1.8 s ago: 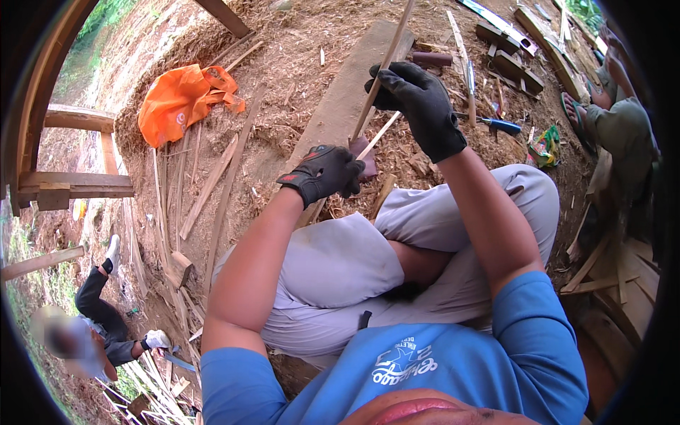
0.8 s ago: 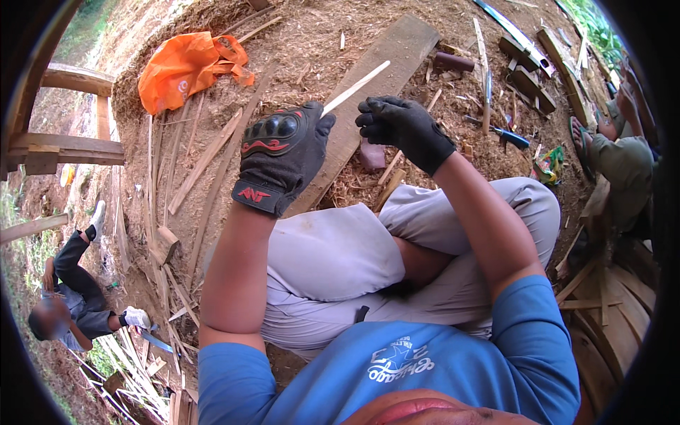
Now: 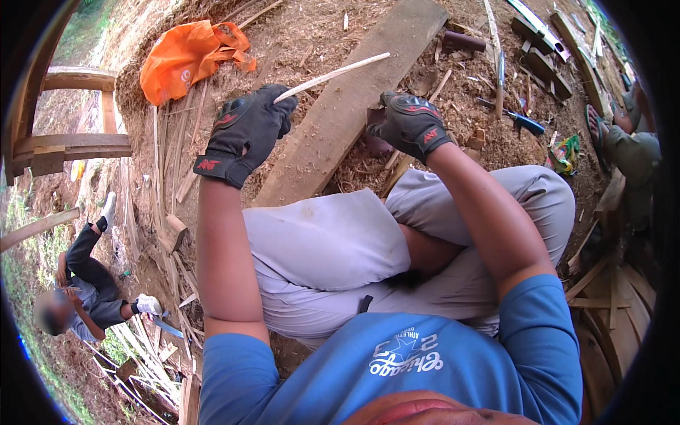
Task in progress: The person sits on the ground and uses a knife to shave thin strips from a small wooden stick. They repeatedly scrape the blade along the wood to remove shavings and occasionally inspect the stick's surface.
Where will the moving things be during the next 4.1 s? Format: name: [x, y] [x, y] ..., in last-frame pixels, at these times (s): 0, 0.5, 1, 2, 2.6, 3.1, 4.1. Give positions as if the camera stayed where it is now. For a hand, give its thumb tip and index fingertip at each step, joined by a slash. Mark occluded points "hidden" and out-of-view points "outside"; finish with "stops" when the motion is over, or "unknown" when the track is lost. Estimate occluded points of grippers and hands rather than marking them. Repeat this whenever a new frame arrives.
thin wooden stick: [324, 76] [319, 81] [318, 76] [325, 85] [325, 61] [318, 65] [305, 54]
small flat brown scraper (sandpaper or blade): [375, 117] [368, 127] [373, 121] [345, 87] [345, 66] [340, 61] [312, 58]
left hand: [288, 103]/[284, 103] [283, 103]/[281, 104] [274, 102]/[278, 100] [273, 90]/[274, 98] [283, 28]/[276, 34] [284, 26]/[269, 21] [293, 46]/[280, 34]
right hand: [381, 121]/[391, 110] [380, 124]/[386, 109] [380, 118]/[385, 111] [350, 95]/[346, 84] [354, 78]/[341, 63] [352, 75]/[340, 57] [322, 72]/[310, 51]

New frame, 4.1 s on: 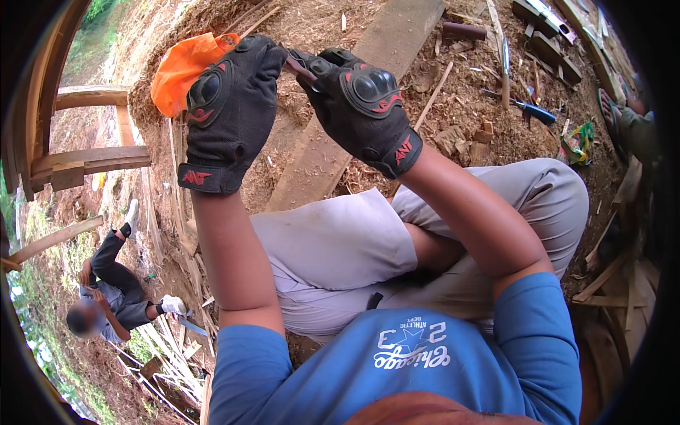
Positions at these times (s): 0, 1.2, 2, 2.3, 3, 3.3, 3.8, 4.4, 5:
thin wooden stick: [291, 68] [293, 79] [283, 69] [286, 71] [310, 79] [304, 76] [287, 71] stops
small flat brown scraper (sandpaper or blade): [301, 69] [311, 79] [286, 68] [289, 65] [319, 82] [305, 76] [287, 69] [283, 69] [292, 75]
left hand: [277, 62]/[267, 50] [255, 67]/[253, 61] [271, 63]/[260, 67] [270, 62]/[262, 71] [285, 59]/[277, 63] [277, 53]/[276, 64] [265, 60]/[266, 65] [264, 60]/[261, 71] [261, 59]/[259, 74]
right hand: [312, 81]/[297, 63] [321, 94]/[311, 82] [316, 93]/[294, 76] [315, 85]/[295, 66] [325, 89]/[310, 75] [317, 93]/[309, 74] [307, 86]/[291, 70] [308, 90]/[298, 77] [312, 89]/[294, 80]

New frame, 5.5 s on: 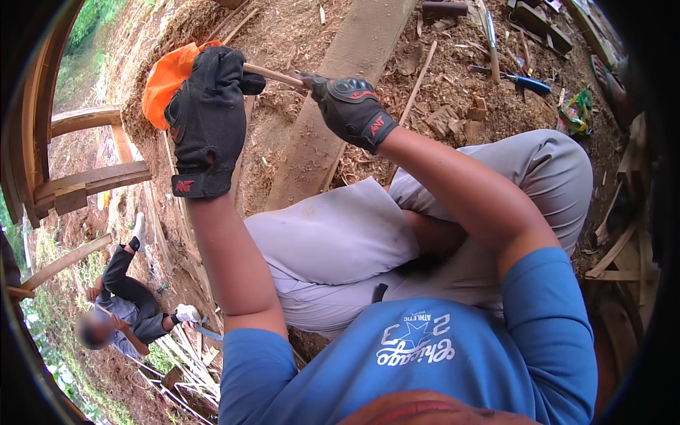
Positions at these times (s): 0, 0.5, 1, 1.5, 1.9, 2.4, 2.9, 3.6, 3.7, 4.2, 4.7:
thin wooden stick: [282, 78] [255, 69] [279, 82] [275, 72] [248, 75] [275, 81] [276, 80] [273, 80] [242, 76] [262, 76] [289, 74]
small flat brown scraper (sandpaper or blade): [304, 82] [266, 68] [304, 86] [296, 74] [256, 73] [304, 85] [294, 77] [300, 84] [248, 70] [287, 73] [335, 76]
left hand: [234, 60]/[237, 65] [232, 58]/[236, 65] [231, 60]/[237, 67] [232, 49]/[234, 61] [226, 59]/[228, 67] [226, 61]/[227, 69] [231, 70]/[233, 74] [228, 60]/[225, 68] [227, 62]/[223, 71] [235, 41]/[229, 51] [251, 19]/[254, 18]
right hand: [319, 93]/[300, 80] [297, 89]/[266, 68] [323, 99]/[301, 84] [320, 95]/[294, 75] [291, 93]/[254, 70] [327, 97]/[302, 82] [321, 96]/[299, 76] [319, 98]/[297, 77] [285, 92]/[250, 68] [308, 85]/[283, 68] [338, 80]/[329, 67]

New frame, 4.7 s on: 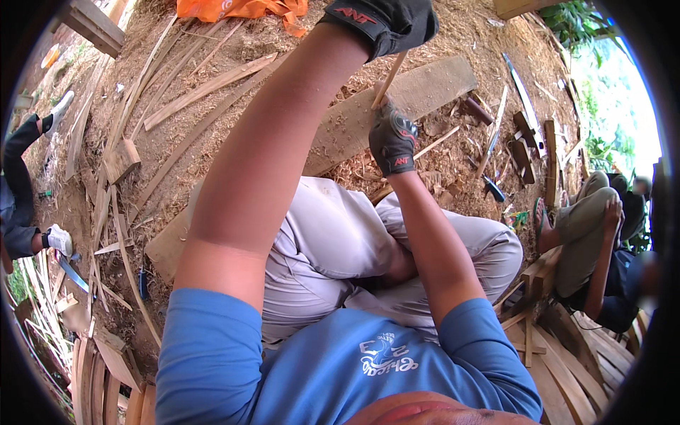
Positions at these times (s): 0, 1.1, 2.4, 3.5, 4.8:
thin wooden stick: [391, 76] [380, 49] [363, 58] [360, 45] [377, 53]
small flat brown scraper (sandpaper or blade): [381, 98] [388, 48] [361, 73] [360, 44] [372, 61]
left hand: [423, 24]/[412, 21] [397, 1]/[382, 7] [367, 17]/[334, 36] [381, 23]/[350, 39] [400, 21]/[359, 41]
right hand: [383, 102]/[381, 88] [380, 58]/[380, 40] [370, 90]/[361, 62] [370, 71]/[361, 40] [377, 80]/[372, 58]

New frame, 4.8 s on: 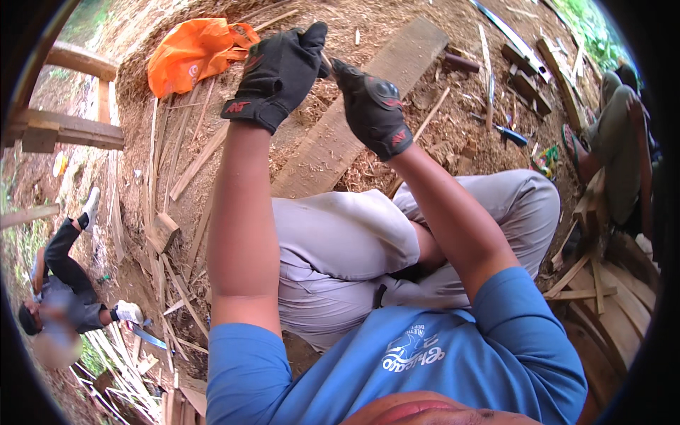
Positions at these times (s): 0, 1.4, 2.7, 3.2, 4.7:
thin wooden stick: [327, 62] [322, 79] [324, 68] [335, 75] [340, 74]
small flat brown scraper (sandpaper or blade): [333, 68] [335, 72] [325, 63] [340, 77] [351, 82]
left hand: [327, 25]/[311, 57] [315, 23]/[307, 63] [314, 30]/[306, 52] [329, 30]/[314, 62] [340, 22]/[324, 62]
right hand: [346, 83]/[331, 65] [330, 101]/[325, 70] [346, 87]/[330, 66] [357, 99]/[341, 78] [362, 91]/[349, 79]

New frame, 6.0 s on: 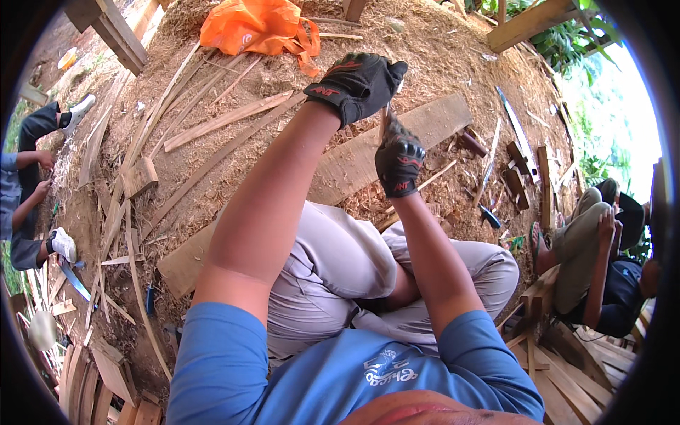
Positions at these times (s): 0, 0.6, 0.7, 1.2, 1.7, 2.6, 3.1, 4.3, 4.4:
thin wooden stick: [386, 115] [379, 106] [375, 98] hidden hidden [372, 91] [383, 104] [381, 100] [382, 106]
small flat brown scraper (sandpaper or blade): [389, 119] [380, 111] [379, 87] [375, 83] [371, 80] [373, 88] [387, 112] [377, 98] [382, 111]
left hand: [407, 65]/[378, 85] [399, 60]/[366, 91] [395, 57]/[367, 90] [392, 59]/[363, 81] [385, 63]/[360, 77] [391, 65]/[360, 85] [395, 67]/[370, 84] [399, 68]/[370, 93] [397, 69]/[369, 93]
right hand: [389, 131]/[384, 116] [385, 128]/[381, 107] [381, 108]/[378, 83] [374, 99]/[371, 88] [372, 103]/[369, 81] [383, 109]/[377, 94] [388, 127]/[391, 106] [385, 124]/[378, 105] [388, 127]/[381, 107]

